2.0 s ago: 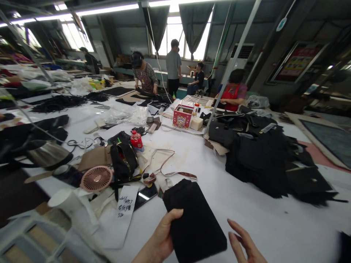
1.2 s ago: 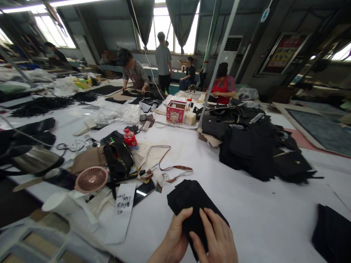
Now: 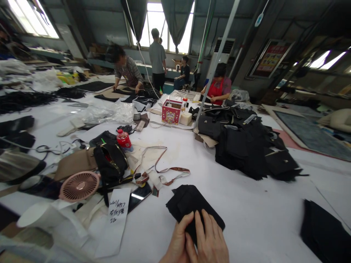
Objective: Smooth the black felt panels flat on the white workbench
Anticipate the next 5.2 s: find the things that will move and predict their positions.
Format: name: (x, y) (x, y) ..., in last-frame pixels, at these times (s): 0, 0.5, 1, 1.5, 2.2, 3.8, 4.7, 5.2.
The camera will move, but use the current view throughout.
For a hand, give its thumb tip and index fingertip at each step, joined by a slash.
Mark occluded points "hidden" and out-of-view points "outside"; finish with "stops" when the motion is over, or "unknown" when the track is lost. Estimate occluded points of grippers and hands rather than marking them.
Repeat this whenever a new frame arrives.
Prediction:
stack of black felt panels: (195, 213) (192, 215) (190, 214) (186, 213) (186, 213) (181, 208) hidden hidden
left hand: (191, 215)/(192, 212) (190, 217)/(191, 210) (186, 216)/(191, 212) (184, 215)/(190, 212) (184, 216)/(185, 210) (178, 210)/(185, 209) (155, 147)/(158, 148) (154, 158)/(157, 158)

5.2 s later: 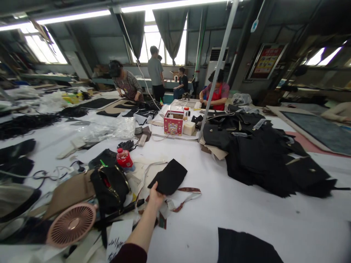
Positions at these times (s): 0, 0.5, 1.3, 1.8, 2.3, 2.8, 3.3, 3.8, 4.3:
left hand: (159, 180)/(161, 178) (183, 213)/(181, 211) outside/(241, 260) outside/(244, 256) outside outside outside/(230, 259) outside/(226, 253) outside/(224, 258)

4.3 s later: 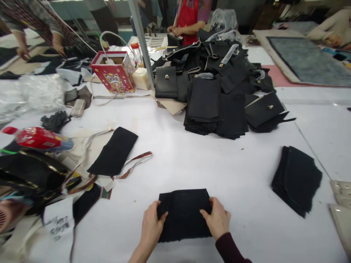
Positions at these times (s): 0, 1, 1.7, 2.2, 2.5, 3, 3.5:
left hand: (164, 212)/(162, 204) (165, 210)/(163, 199) (169, 220)/(168, 206) (169, 215)/(167, 203) (168, 213)/(165, 202) (169, 209)/(166, 201) (170, 208)/(166, 202)
right hand: (205, 209)/(209, 202) (206, 207)/(209, 207) (208, 208)/(211, 211) (207, 206)/(209, 209) stops

